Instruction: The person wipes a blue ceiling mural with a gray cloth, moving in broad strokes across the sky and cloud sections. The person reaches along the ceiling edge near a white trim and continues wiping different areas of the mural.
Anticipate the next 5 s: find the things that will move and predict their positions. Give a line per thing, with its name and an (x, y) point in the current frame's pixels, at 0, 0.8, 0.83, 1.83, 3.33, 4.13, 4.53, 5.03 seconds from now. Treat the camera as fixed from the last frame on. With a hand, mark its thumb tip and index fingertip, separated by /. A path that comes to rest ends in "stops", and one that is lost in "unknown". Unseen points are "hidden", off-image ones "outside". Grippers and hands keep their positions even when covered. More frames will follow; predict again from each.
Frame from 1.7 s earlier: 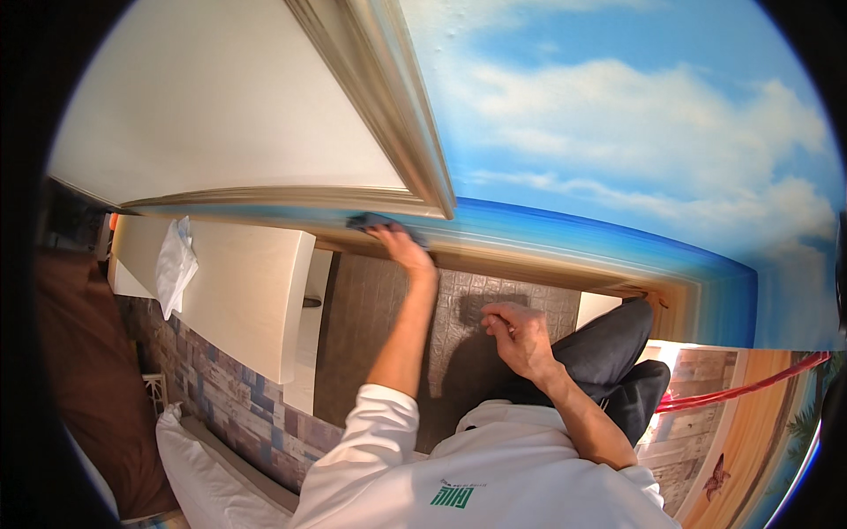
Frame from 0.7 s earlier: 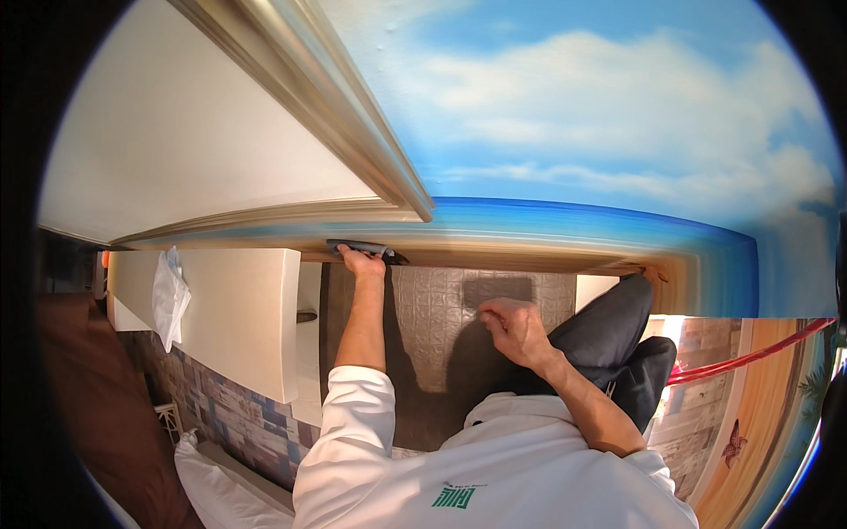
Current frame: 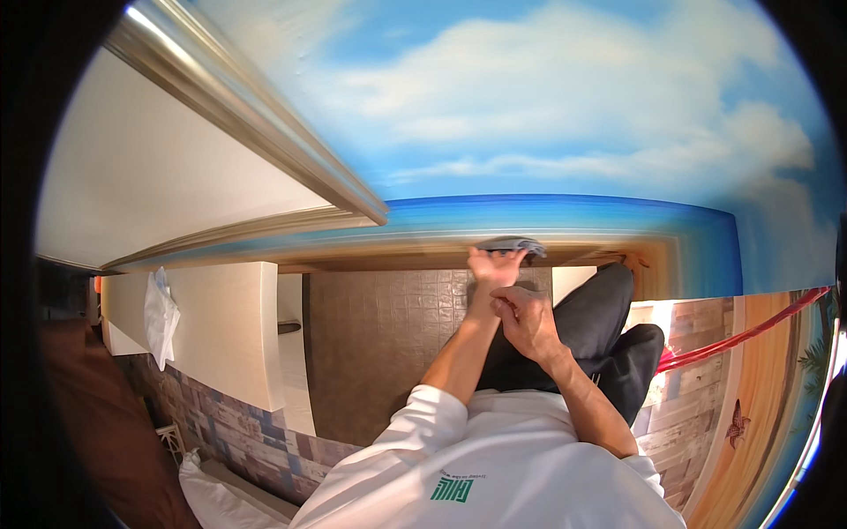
gray cloth: (510, 246) (450, 230) (432, 228) (439, 205) (564, 223) (553, 253) (595, 252) (628, 250)
left hand: (464, 246)/(480, 249) (432, 235)/(432, 227) (411, 236)/(407, 225) (468, 207)/(424, 200) (551, 227)/(546, 229) (519, 251)/(521, 249) (545, 261)/(545, 260) (558, 254)/(558, 251)
right hand: (499, 303)/(497, 296) (545, 303)/(540, 298) (542, 305)/(537, 299) (536, 317)/(533, 311) (576, 228)/(572, 231) (550, 245)/(543, 239) (569, 248)/(576, 250) (633, 241)/(629, 235)

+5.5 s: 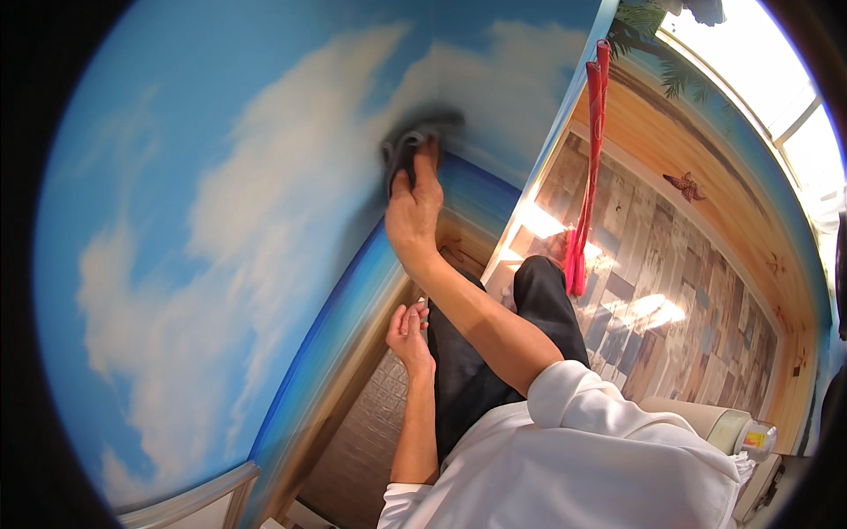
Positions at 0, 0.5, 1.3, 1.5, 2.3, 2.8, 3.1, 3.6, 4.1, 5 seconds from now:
gray cloth: (413, 143) (415, 262) (406, 254) (361, 313) (327, 255) (419, 149) (412, 109) (299, 157) (356, 139) (304, 252)
left hand: (410, 309)/(403, 303) (363, 338)/(356, 334) (355, 346)/(349, 341) (333, 350)/(332, 342) (310, 374)/(304, 365) (347, 334)/(339, 323) (343, 331)/(336, 321) (345, 328)/(338, 319) (343, 334)/(337, 325) (322, 382)/(314, 375)
right hand: (405, 177)/(418, 138) (408, 258)/(415, 249) (397, 259)/(402, 248) (349, 312)/(354, 301) (322, 295)/(320, 257) (397, 182)/(413, 147) (387, 153)/(408, 108) (299, 212)/(273, 169) (332, 213)/(338, 165) (304, 301)/(275, 271)

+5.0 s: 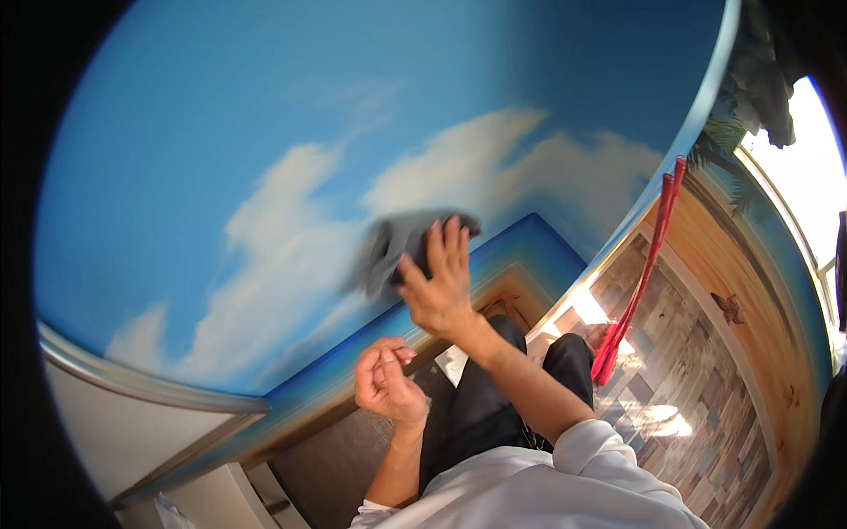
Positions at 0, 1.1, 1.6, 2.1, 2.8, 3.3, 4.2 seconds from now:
gray cloth: (413, 249) (409, 304) (526, 197) (506, 44) (327, 197) (246, 270) (142, 269)
left hand: (385, 353)/(382, 344) (377, 344)/(373, 334) (386, 339)/(383, 330) (398, 317)/(398, 309) (380, 330)/(379, 323) (322, 356)/(314, 345) (302, 399)/(297, 397)
right hand: (394, 287)/(386, 252) (399, 332)/(413, 303) (500, 211)/(527, 191) (445, 92)/(476, 42) (306, 271)/(290, 214) (245, 336)/(218, 295) (169, 346)/(127, 328)

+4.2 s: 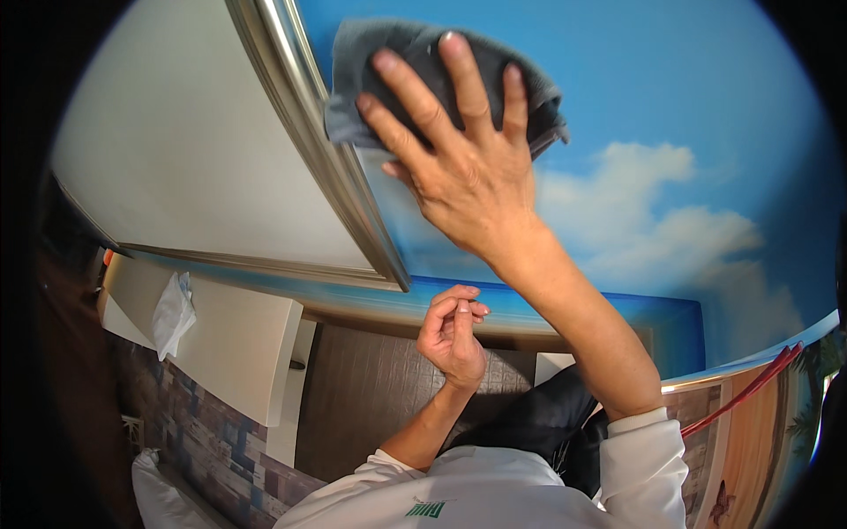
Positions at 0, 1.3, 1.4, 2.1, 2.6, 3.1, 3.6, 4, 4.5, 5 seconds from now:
gray cloth: (439, 87) (522, 296) (528, 299) (552, 296) (689, 289) (620, 242) (715, 201) (766, 190) (804, 123) (801, 168)
left hand: (461, 303)/(463, 299) (477, 308)/(482, 304) (479, 310)/(484, 304) (520, 305)/(523, 297) (551, 288)/(551, 280) (559, 285)/(560, 277) (672, 297)/(676, 295) (759, 254)/(758, 242) (810, 169)/(803, 149) (800, 168)/(795, 176)
right hand: (396, 167)/(374, 116) (520, 317)/(501, 297) (530, 319)/(510, 301) (535, 312)/(547, 293) (673, 281)/(694, 285) (593, 257)/(616, 232) (690, 231)/(710, 198) (749, 226)/(763, 179) (799, 168)/(804, 116) (808, 226)/(814, 189)

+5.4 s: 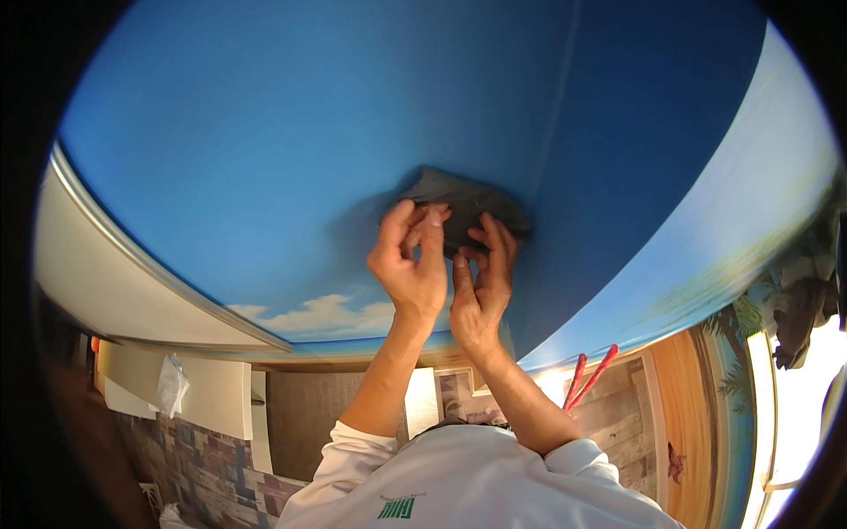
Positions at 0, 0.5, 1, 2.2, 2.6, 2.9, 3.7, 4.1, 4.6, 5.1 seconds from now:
gray cloth: (458, 212) (441, 214) (471, 290) (358, 255) (347, 268) (349, 281) (307, 307) (272, 292) (222, 258) (246, 292)
left hand: (434, 219)/(436, 213) (473, 228)/(471, 208) (495, 296)/(492, 283) (391, 252)/(377, 243) (375, 269)/(360, 257) (376, 280)/(363, 269) (319, 295)/(293, 289) (283, 285)/(255, 285) (239, 253)/(211, 250) (249, 292)/(236, 292)
right hand: (463, 260)/(483, 219) (476, 330)/(473, 303) (475, 385)/(461, 385) (432, 320)/(422, 313) (421, 297)/(416, 290) (397, 299)/(390, 295) (365, 311)/(357, 311) (355, 320)/(348, 321) (360, 326)/(353, 326) (360, 344)/(355, 343)

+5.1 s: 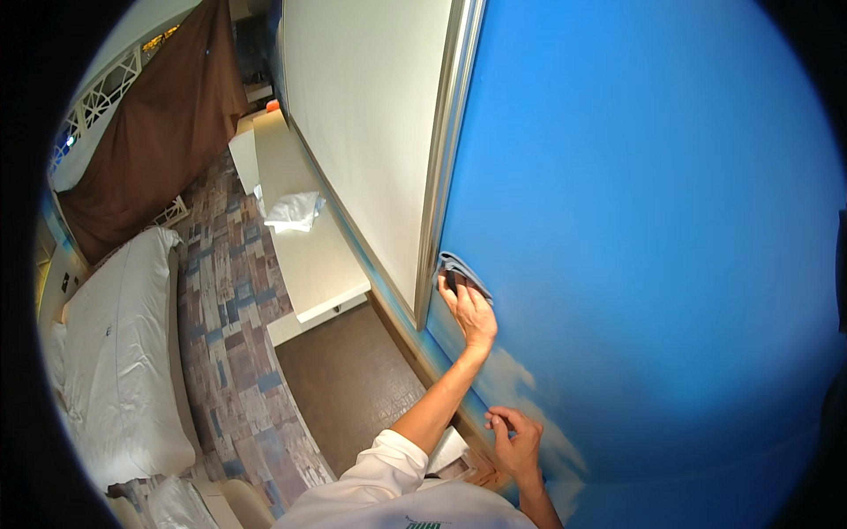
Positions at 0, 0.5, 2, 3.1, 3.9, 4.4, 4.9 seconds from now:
gray cloth: (463, 276) (487, 210) (631, 199) (550, 124) (762, 398) (668, 430) (658, 424)
left hand: (467, 281)/(455, 263) (506, 225)/(502, 197) (658, 247)/(668, 209) (580, 150)/(569, 109) (744, 444)/(765, 434) (656, 457)/(678, 448) (659, 451)/(676, 441)
right hand: (497, 417)/(493, 412) (535, 401)/(533, 395) (518, 418)/(517, 411) (497, 437)/(496, 427) (524, 466)/(532, 457) (540, 478)/(542, 476) (549, 470)/(552, 465)

